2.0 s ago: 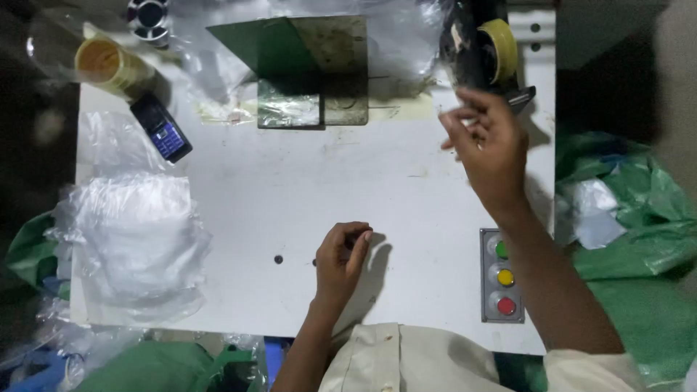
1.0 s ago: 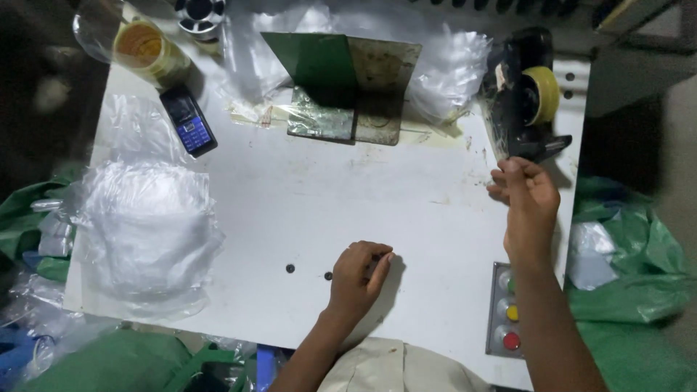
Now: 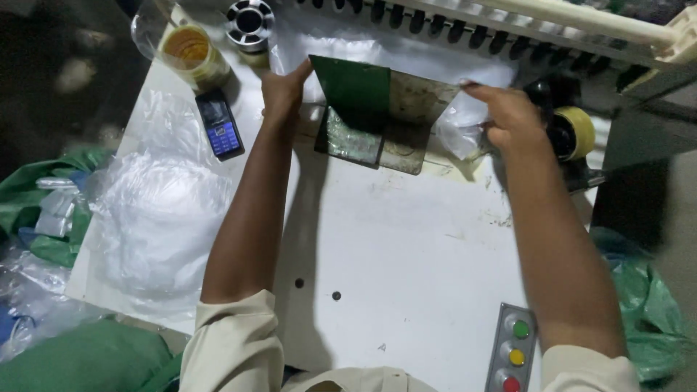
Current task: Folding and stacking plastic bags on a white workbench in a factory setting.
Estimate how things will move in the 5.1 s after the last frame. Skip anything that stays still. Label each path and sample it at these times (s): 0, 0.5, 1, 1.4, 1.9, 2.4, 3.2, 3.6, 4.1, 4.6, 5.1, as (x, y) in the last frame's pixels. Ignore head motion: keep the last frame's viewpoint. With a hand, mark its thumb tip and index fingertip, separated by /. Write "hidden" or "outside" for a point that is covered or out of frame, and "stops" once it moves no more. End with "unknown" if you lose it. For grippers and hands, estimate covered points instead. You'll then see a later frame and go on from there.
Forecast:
stack of clear plastic bags: (463, 118) (496, 166) (502, 280) (498, 320) (460, 306) (407, 380) (405, 367) (415, 334) (424, 315) (423, 319) (426, 329)
stack of clear plastic bags: (300, 54) (277, 71) (341, 249) (322, 246) stops
single clear plastic bag: hidden hidden hidden hidden hidden hidden hidden hidden hidden (210, 257) (389, 303)
left hand: (318, 58)/(280, 71) (293, 123)/(261, 99) (353, 254)/(314, 223) (423, 318)/(419, 322) (434, 350)/(428, 315) outside/(383, 340) (409, 375)/(390, 319) (414, 321)/(396, 349) (207, 282)/(199, 285) (225, 279)/(227, 266) (366, 288)/(377, 300)
right hand: (462, 85)/(474, 88) (483, 198)/(505, 196) (485, 293)/(483, 274) (590, 370)/(507, 334) (503, 355)/(495, 295) outside outside/(398, 379) (430, 358)/(464, 304) (436, 317)/(444, 292) (430, 321)/(443, 300) (404, 330)/(409, 311)

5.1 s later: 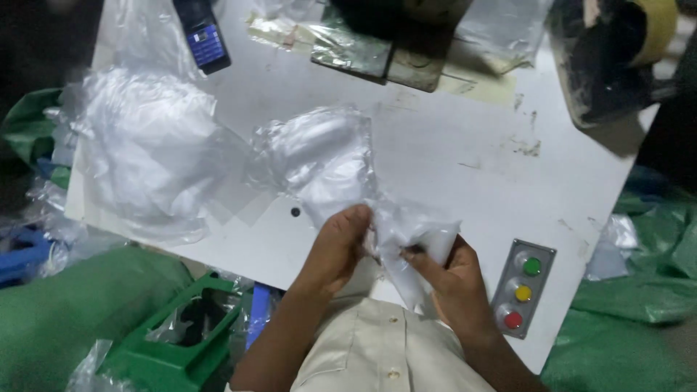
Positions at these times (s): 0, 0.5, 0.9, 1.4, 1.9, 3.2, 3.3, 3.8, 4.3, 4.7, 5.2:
stack of clear plastic bags: (427, 248) (462, 251) (453, 230) (485, 221) (499, 211) (434, 239) (439, 257) (427, 267) (444, 199) (439, 198) (445, 197)
single clear plastic bag: (390, 226) (428, 223) (436, 210) (467, 210) (491, 213) hidden hidden hidden hidden hidden hidden
left hand: (365, 208)/(377, 223) (404, 184)/(401, 212) (455, 213)/(450, 228) (484, 214)/(480, 213) (475, 233)/(479, 207) (416, 225)/(430, 227) (414, 236)/(429, 238) (420, 243)/(414, 244) (453, 234)/(444, 240) (450, 238)/(451, 241) (465, 229)/(461, 231)
right hand: (405, 254)/(412, 235) (448, 254)/(454, 241) (444, 259)/(443, 263) (486, 253)/(469, 211) (509, 233)/(515, 216) (432, 282)/(434, 257) (442, 275)/(474, 235) (440, 256)/(445, 253) outside (647, 114)/(655, 133) (476, 240)/(471, 251)

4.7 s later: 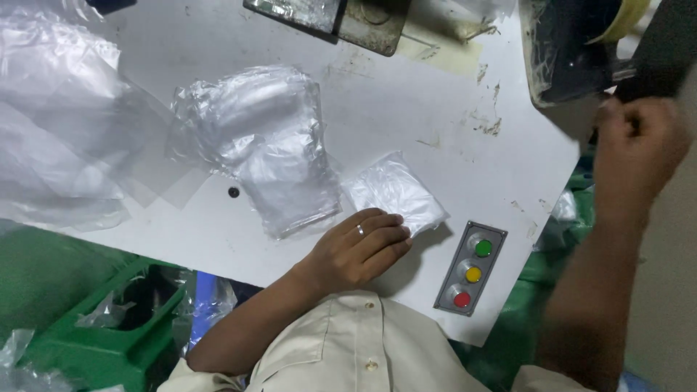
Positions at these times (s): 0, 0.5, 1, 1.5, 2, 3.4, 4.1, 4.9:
stack of clear plastic bags: (397, 196) (399, 192) (410, 228) (434, 240) (454, 203) stops
stack of clear plastic bags: (264, 147) (264, 147) (264, 147) (264, 147) (264, 147) (358, 293) (392, 226) (340, 265)
left hand: (407, 238)/(408, 242) (423, 229)/(419, 230) (412, 233)/(400, 194) (417, 252)/(424, 217) (151, 190)/(126, 185) (334, 264)/(308, 301) (209, 222)/(207, 221) (223, 208)/(220, 210)
right hand: (612, 104)/(616, 125) (434, 235)/(429, 246) (423, 220)/(429, 252) (425, 249)/(465, 209) (438, 206)/(457, 181) (355, 316)/(365, 294) (374, 235)/(374, 228) (325, 275)/(327, 243)

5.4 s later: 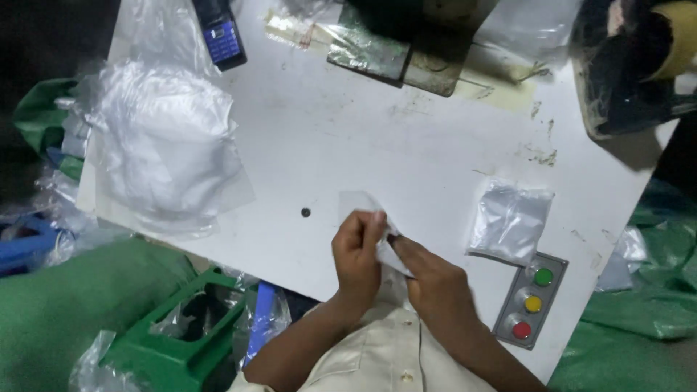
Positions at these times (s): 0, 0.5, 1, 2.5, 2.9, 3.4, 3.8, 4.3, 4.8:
stack of clear plastic bags: (392, 256) (381, 217) (405, 210) (388, 279) (387, 281) (384, 215) (407, 225) (427, 223) (459, 288)
single clear plastic bag: (368, 223) (366, 210) (401, 208) hidden hidden hidden hidden hidden hidden
left hand: (379, 214)/(381, 236) (414, 224)/(407, 222) (414, 241)/(415, 202) (386, 261)/(388, 253) (381, 256)/(377, 250) (368, 232)/(362, 237) (405, 251)/(400, 252) (465, 264)/(458, 270) (471, 262)/(459, 243)
right hand: (421, 280)/(392, 237) (407, 255)/(397, 252) (420, 228)/(436, 214) (401, 273)/(411, 262) (406, 258)/(409, 246) outside (674, 128)/(675, 156) (468, 247)/(466, 272) (469, 289)/(475, 272)

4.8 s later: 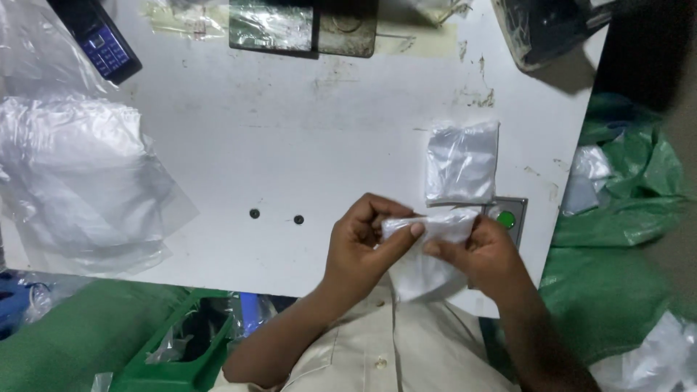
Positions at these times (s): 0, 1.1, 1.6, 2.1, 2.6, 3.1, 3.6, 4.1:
stack of clear plastic bags: (427, 253) (609, 163) hidden hidden hidden hidden hidden hidden
stack of clear plastic bags: outside outside outside outside (463, 103) (468, 166) (422, 221) (382, 280)
stack of clear plastic bags: outside outside outside outside (277, 121) (285, 162) stops
left hand: (417, 230)/(404, 213) (390, 211)/(390, 192) (158, 21)/(162, 11) outside (251, 126)/(243, 99) (435, 200)/(458, 178) (432, 222)/(409, 230) (368, 303)/(325, 326)
right hand: (429, 254)/(434, 235) (585, 199)/(589, 193) (489, 31)/(498, 12) outside (460, 144)/(505, 130) (460, 203)/(486, 173) (496, 220)/(459, 177) (429, 281)/(441, 224)

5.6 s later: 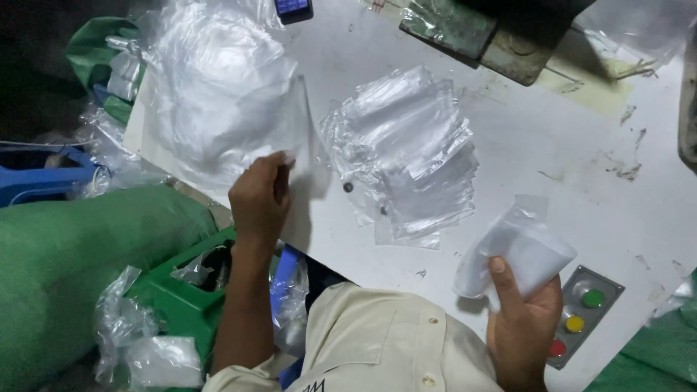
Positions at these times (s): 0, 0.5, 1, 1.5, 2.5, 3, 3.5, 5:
stack of clear plastic bags: (517, 253) (494, 245) (498, 260) (545, 242) (490, 294) (498, 303) (524, 317) (593, 267)
single clear plastic bag: (272, 131) (439, 219) (479, 236) (538, 240) hidden hidden hidden hidden
left hand: (284, 167)/(287, 158) (401, 186)/(409, 210) (503, 260)/(502, 248) (521, 271)/(554, 252) (491, 288)/(484, 270) (500, 278)/(492, 269) (515, 299)/(513, 297) (584, 268)/(576, 266)
right hand: (497, 260)/(520, 246) (478, 247)/(487, 236) (506, 252)/(517, 219) (586, 282)/(563, 262) (493, 296)/(504, 280) (509, 299)/(517, 293) (538, 323)/(544, 314) (584, 258)/(595, 294)

